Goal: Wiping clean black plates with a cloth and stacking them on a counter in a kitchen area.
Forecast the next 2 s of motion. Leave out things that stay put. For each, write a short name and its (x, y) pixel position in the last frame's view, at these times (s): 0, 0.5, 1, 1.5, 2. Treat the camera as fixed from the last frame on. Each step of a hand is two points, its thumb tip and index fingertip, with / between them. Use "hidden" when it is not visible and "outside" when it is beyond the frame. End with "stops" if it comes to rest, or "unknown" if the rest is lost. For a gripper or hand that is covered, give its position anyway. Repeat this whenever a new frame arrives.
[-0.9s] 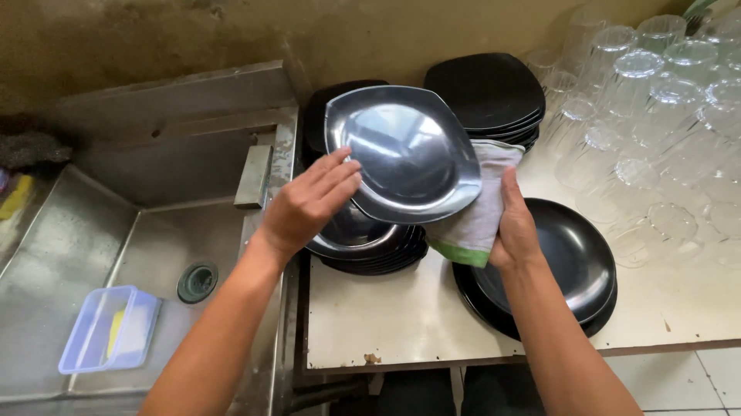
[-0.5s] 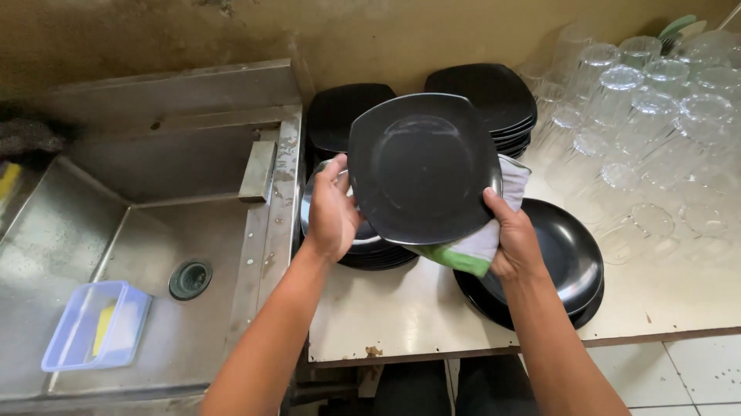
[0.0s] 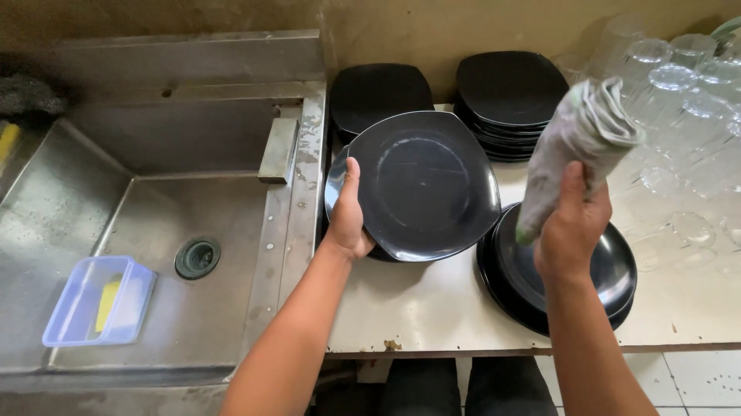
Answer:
black rounded square plate: (421, 185) (393, 169) (417, 193) (411, 183) (387, 172)
white cloth with green border: (575, 150) (387, 206) (447, 132) (387, 184) (452, 167)
left hand: (349, 158)/(399, 162) (310, 144)/(377, 141) (346, 153)/(406, 150) (315, 148)/(386, 150) (326, 158)/(367, 144)
right hand: (577, 165)/(574, 148) (375, 272)/(351, 231) (402, 157)/(418, 120) (360, 244)/(352, 195) (413, 199)/(422, 158)

